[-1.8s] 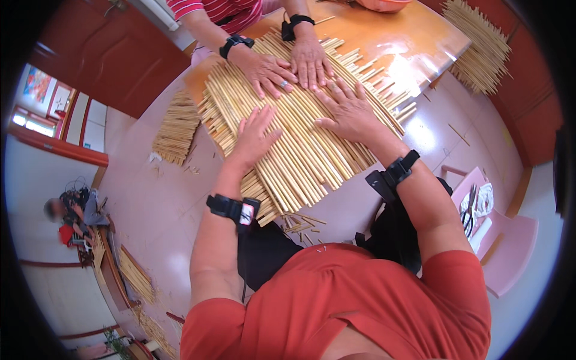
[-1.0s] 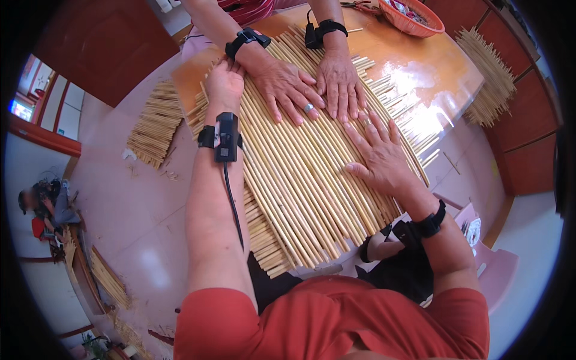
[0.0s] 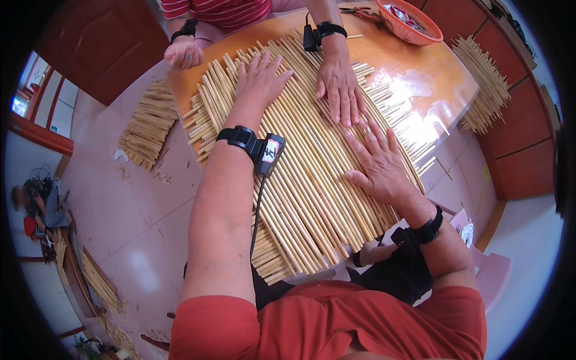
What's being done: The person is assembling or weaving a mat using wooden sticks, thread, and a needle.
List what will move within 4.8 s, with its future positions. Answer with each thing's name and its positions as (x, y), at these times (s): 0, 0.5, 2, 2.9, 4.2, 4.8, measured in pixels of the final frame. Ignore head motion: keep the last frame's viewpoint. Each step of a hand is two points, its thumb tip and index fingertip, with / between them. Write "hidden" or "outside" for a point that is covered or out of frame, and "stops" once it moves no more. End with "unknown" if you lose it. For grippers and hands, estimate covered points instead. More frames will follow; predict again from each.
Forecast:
left hand: (289, 73)/(276, 55) (288, 72)/(277, 54) (362, 282)/(374, 259) (284, 261)/(283, 254) (308, 295)/(306, 289) (406, 46)/(418, 25)

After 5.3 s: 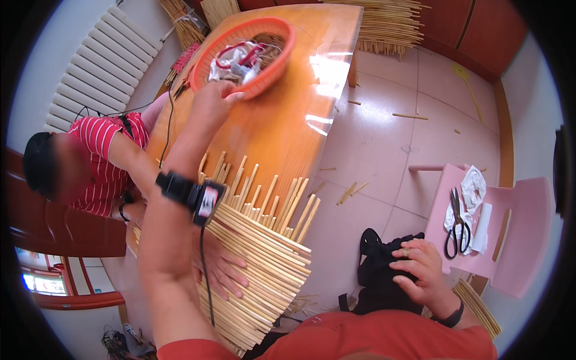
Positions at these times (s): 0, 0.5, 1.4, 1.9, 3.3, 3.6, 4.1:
orange plastic basket: (243, 59) (259, 99) (259, 99) (259, 99) hidden hidden hidden
white thread: hidden (282, 82) (379, 272) (376, 336) (311, 335) (297, 355) (307, 349)
long metal needle: hidden hidden (397, 339) outside outside outside (299, 358)
left hand: (237, 93)/(229, 83) (257, 101)/(259, 93) (367, 350)/(372, 350) outside/(375, 347) outside/(294, 359) (292, 359)/(296, 359) (294, 356)/(299, 353)
right hand: (395, 278)/(397, 265) (390, 284)/(389, 272) (407, 338)/(428, 312) outside (323, 323)/(319, 316) (301, 355)/(286, 341) (303, 348)/(308, 348)

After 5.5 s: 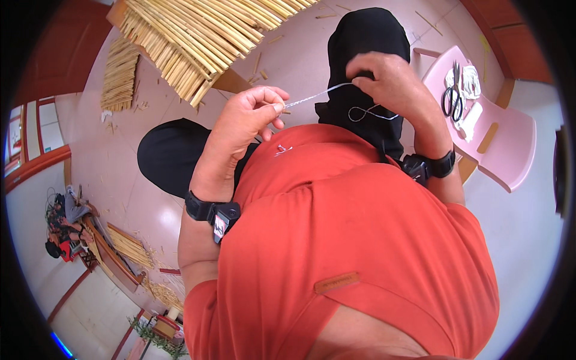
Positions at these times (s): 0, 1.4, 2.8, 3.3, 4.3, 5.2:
white thread: (337, 87) (359, 112) (298, 82) (314, 98) (238, 133) (280, 129)
long metal needle: (281, 108) hidden (291, 89) (284, 84) hidden hidden
left hand: (283, 105)/(285, 106) (252, 213)/(313, 201) (290, 95)/(287, 97) (281, 89)/(271, 84) (121, 171)/(111, 167) (128, 234)/(128, 235)
right hand: (349, 88)/(348, 86) (311, 80)/(316, 87) (303, 73)/(313, 75) (301, 85)/(311, 89) (334, 114)/(326, 103) (403, 61)/(402, 62)

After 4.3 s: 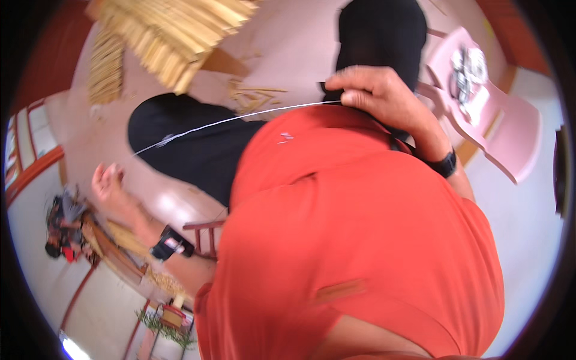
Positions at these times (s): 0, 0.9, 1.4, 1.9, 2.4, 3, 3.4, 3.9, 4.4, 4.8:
white thread: (236, 118) (281, 110) (328, 80) (343, 65) (324, 75) (305, 83) (318, 72) (313, 62) (314, 73) (390, 46)
long metal needle: hidden hidden hidden (414, 51) (406, 54) hidden hidden hidden (411, 41) (420, 40)
left hand: (112, 168)/(102, 165) (128, 228)/(127, 229) (266, 112)/(262, 105) (248, 112)/(252, 113) (140, 158)/(147, 160) (148, 149)/(154, 152) (145, 149)/(150, 152) (126, 183)/(128, 184) (127, 178)/(127, 166) (380, 40)/(384, 5)
right hand: (343, 96)/(334, 83) (417, 41)/(414, 42) (412, 37)/(408, 37) (422, 53)/(421, 53) (409, 51)/(408, 50) (392, 64)/(397, 63) (417, 60)/(421, 62) (428, 45)/(431, 43) (413, 42)/(417, 41) (422, 41)/(425, 40)

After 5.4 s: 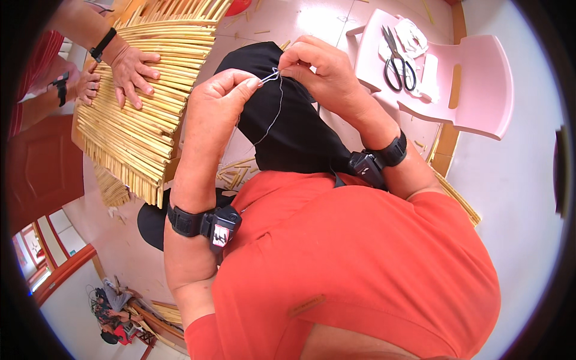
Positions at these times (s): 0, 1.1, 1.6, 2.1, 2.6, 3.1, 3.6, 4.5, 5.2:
white thread: (278, 94) (273, 120) (186, 173) (212, 168) (222, 173) (219, 180) (215, 191) (262, 185) (299, 142)
long metal needle: (282, 70) hidden hidden hidden hidden hidden hidden (398, 7) (427, 37)
left hand: (257, 81)/(260, 85) (245, 83)/(249, 90) (123, 254)/(124, 256) (139, 246)/(139, 250) (140, 254)/(141, 258) (137, 252)/(140, 253) (138, 264)/(139, 264) (195, 294)/(197, 287) (176, 225)/(180, 229)
right hand: (285, 68)/(284, 65) (256, 85)/(253, 81) (346, 29)/(344, 35) (395, 32)/(384, 31) (409, 39)/(396, 34) (422, 31)/(413, 28) (416, 40)/(408, 37) (403, 20)/(394, 16) (426, 47)/(415, 50)

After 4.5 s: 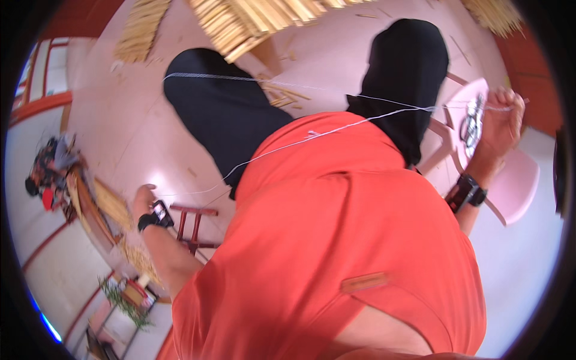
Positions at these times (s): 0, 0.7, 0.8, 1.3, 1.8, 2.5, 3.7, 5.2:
white thread: (347, 121) (423, 113) (409, 101) (427, 53) (449, 79) (472, 63) (438, 71) (443, 89)
long metal needle: (521, 102) (521, 128) (506, 112) (493, 93) (497, 94) (506, 97) (505, 83) (463, 69)
left hand: (148, 195)/(154, 188) (212, 99)/(211, 106) (168, 103)/(170, 109) outside (433, 129)/(434, 102) (425, 8)/(432, 11) outside (444, 57)/(447, 60)
right hand: (518, 109)/(515, 102) (517, 132)/(512, 128) (505, 116)/(499, 113) (499, 92)/(493, 90) (499, 95)/(495, 92) (501, 94)/(498, 93) (503, 83)/(499, 83) (463, 71)/(458, 76)

